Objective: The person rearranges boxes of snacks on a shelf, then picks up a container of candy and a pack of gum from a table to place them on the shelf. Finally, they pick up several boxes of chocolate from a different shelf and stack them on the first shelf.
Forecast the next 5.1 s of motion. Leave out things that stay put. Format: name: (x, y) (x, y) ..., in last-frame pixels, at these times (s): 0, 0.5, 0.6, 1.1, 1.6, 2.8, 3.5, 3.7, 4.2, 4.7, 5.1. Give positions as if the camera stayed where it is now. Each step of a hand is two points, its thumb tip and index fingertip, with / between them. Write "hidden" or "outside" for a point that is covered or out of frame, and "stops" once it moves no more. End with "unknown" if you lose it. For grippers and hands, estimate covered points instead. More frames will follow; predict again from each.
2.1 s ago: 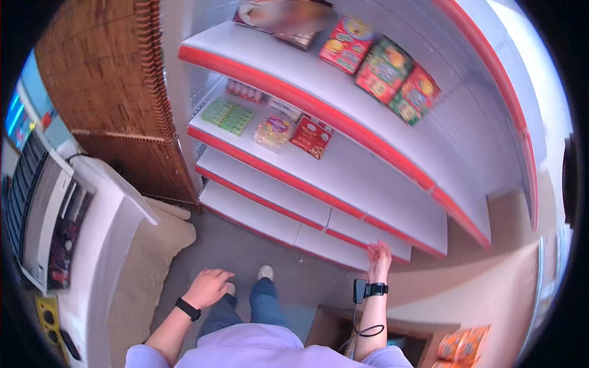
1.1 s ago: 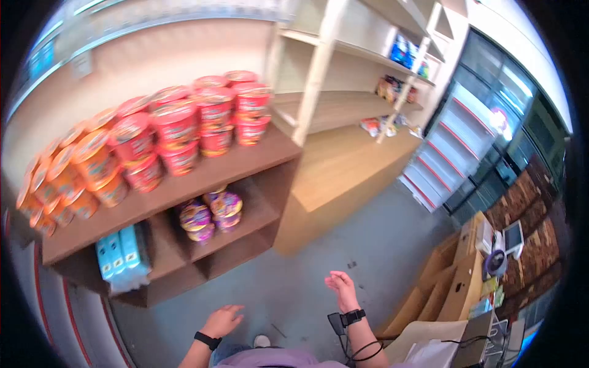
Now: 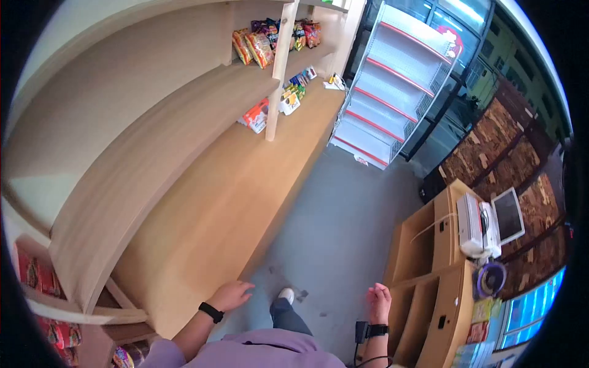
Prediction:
stack of orange and white chocolate wafer boxes: (257, 118) (257, 118) (257, 118) (257, 118) (257, 118) (257, 118) (264, 115) (262, 112) (288, 96) (337, 143) (348, 162)
stack of orange and white chocolate wafer boxes: hidden hidden hidden hidden hidden (283, 86) (283, 86) (283, 86) (283, 86) (283, 86) (256, 105)
left hand: (250, 296)/(251, 287) (270, 202)/(269, 197) (275, 185)/(274, 182) (304, 138)/(300, 138) (323, 139)/(317, 140) (346, 174)/(339, 177) (356, 168)/(351, 173) (350, 160)/(344, 163) (345, 147)/(339, 151) (345, 133)/(336, 143) (355, 149)/(347, 163)
right hand: (377, 287)/(376, 284) (335, 152)/(331, 150) (334, 145)/(330, 144) (342, 114)/(339, 115) (331, 105)/(328, 108) (285, 113)/(277, 109) (269, 114)/(251, 107) (268, 113)/(252, 109) (295, 95)/(287, 89) (335, 120)/(317, 128) (249, 105)/(236, 98)

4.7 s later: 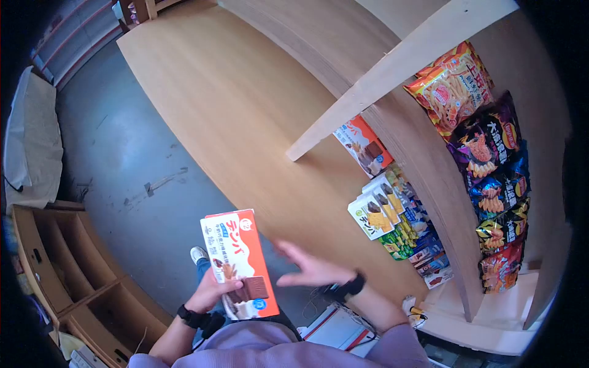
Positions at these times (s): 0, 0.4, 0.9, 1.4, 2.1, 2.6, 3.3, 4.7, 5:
stack of orange and white chocolate wafer boxes: (239, 265) (198, 266) (191, 260) (188, 260) (185, 276) (140, 235) (65, 185) (40, 87) (42, 82)
stack of orange and white chocolate wafer boxes: (363, 145) (365, 145) (359, 146) (354, 115) (319, 227) (240, 108) (74, 74) (53, 55) (48, 55)
left hand: (241, 283)/(236, 260) (199, 283)/(196, 264) (193, 272)/(189, 257) (192, 278)/(184, 258) (194, 294)/(178, 273) (139, 244)/(130, 236) (59, 182)/(60, 190) (39, 82)/(38, 90) (41, 77)/(39, 85)
right hand: (282, 275)/(282, 236) (373, 142)/(383, 123) (362, 149)/(373, 124) (365, 135)/(373, 122) (324, 219)/(338, 204) (256, 117)/(263, 99) (100, 81)/(99, 71) (63, 53)/(62, 50) (57, 53)/(56, 51)

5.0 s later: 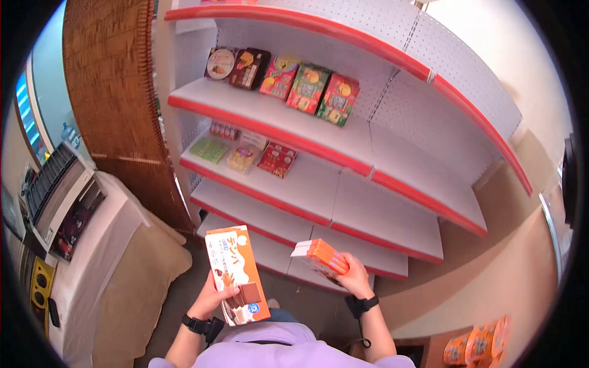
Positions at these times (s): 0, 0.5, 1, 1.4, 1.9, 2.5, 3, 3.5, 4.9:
stack of orange and white chocolate wafer boxes: (237, 275) (253, 233) (275, 179) (270, 177) (277, 171) (245, 168) (239, 176) (230, 182) (343, 189)
stack of orange and white chocolate wafer boxes: (322, 261) (367, 201) (383, 177) (400, 176) (412, 167) (469, 102) (398, 130) (390, 120) (401, 130)
left hand: (242, 285)/(230, 261) (249, 230)/(260, 222) (280, 204)/(290, 187) (284, 200)/(285, 186) (284, 199)/(285, 187) (250, 192)/(260, 173) (242, 207)/(252, 183) (239, 212)/(245, 186) (354, 216)/(349, 193)
right hand: (331, 275)/(338, 257) (386, 207)/(388, 186) (400, 193)/(407, 171) (419, 187)/(423, 166) (432, 180)/(434, 155) (483, 135)/(496, 99) (415, 139)/(405, 117) (398, 126)/(394, 108) (409, 132)/(405, 118)

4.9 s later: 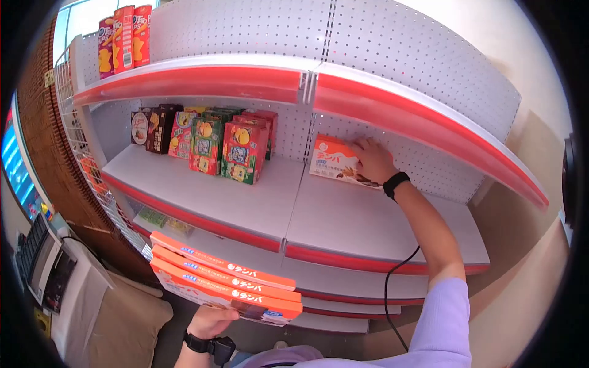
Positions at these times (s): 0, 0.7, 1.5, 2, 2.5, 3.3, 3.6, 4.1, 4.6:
stack of orange and white chocolate wafer boxes: (225, 281) (234, 292) (261, 283) (271, 271) (360, 181) (355, 181) (357, 179) (356, 180) (355, 188)
stack of orange and white chocolate wafer boxes: (348, 163) (349, 165) (349, 164) (357, 149) stops
left hand: (237, 316)/(238, 283) (248, 326)/(244, 293) (270, 318)/(266, 285) (289, 297)/(287, 277) (303, 294)/(301, 259) (325, 188)/(305, 152) (330, 192)/(323, 164) (320, 189)/(322, 171) (283, 232)/(291, 197)
right hand: (358, 164)/(349, 145) (342, 153)/(351, 147) (346, 176)/(346, 142) (319, 288)/(302, 228) (381, 193)/(372, 158) (384, 193)/(392, 166) (376, 203)/(381, 183) (378, 209)/(379, 183) (402, 220)/(413, 198)

